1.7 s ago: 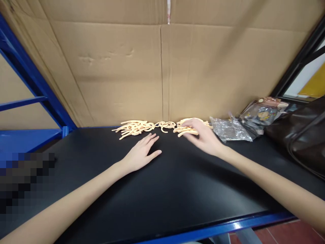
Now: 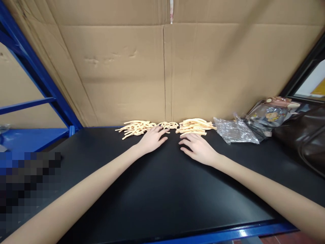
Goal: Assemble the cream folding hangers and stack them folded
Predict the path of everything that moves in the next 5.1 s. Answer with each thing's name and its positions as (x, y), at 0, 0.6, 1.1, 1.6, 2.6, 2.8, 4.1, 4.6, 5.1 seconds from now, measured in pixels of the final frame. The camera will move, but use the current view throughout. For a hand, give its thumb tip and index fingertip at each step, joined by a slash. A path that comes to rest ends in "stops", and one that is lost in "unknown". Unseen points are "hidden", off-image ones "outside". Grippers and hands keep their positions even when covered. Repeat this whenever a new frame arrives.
cream hanger hook: hidden hidden hidden (165, 125) (176, 154) stops
left hand: (166, 137)/(168, 130) (168, 137)/(168, 131) (167, 135)/(167, 129) (163, 129)/(169, 121) (168, 154)/(176, 149) (168, 155)/(176, 150) unknown
right hand: (182, 148)/(179, 145) (181, 152)/(178, 149) (182, 152)/(178, 149) (182, 151)/(178, 150) (177, 156)/(177, 159) (177, 154)/(179, 159) (178, 151)/(184, 158) stops

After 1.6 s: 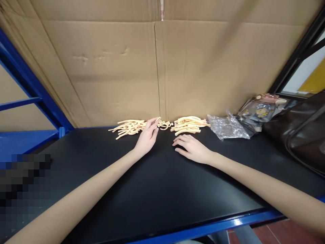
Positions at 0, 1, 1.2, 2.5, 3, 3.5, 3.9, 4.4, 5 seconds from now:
cream hanger hook: (158, 124) (170, 151) (172, 153) stops
cream hanger hook: hidden hidden hidden hidden hidden hidden hidden (154, 114) (159, 123)
left hand: (157, 128)/(162, 120) (161, 152)/(169, 147) (161, 153)/(170, 147) unknown
right hand: (176, 149)/(173, 148) (171, 154)/(171, 157) (171, 151)/(173, 156) (172, 149)/(178, 155) (172, 149)/(176, 155) stops

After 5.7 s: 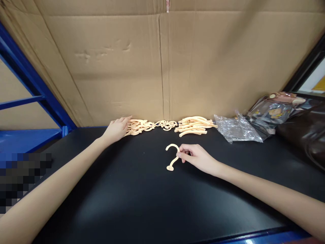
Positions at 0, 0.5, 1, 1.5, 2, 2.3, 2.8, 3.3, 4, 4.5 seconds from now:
cream curved hanger arm: hidden (129, 122) (131, 116) (121, 116) (131, 114) (152, 156) (155, 152) (156, 156) stops
left hand: (128, 123)/(132, 117) (124, 121)/(124, 121) (121, 113)/(125, 113) (120, 107)/(120, 107) (133, 112)/(132, 109) (156, 151)/(149, 136) (154, 159)/(152, 132) (158, 158)/(157, 141) (131, 131)/(135, 129) (131, 128)/(133, 129)
right hand: (177, 154)/(179, 159) (177, 154)/(178, 159) (177, 154)/(179, 159) (177, 154)/(178, 159) (176, 153)/(176, 158) (180, 151)/(176, 151) (180, 144)/(183, 154) (178, 148)/(188, 155) (178, 151)/(187, 157) (177, 150)/(187, 158)

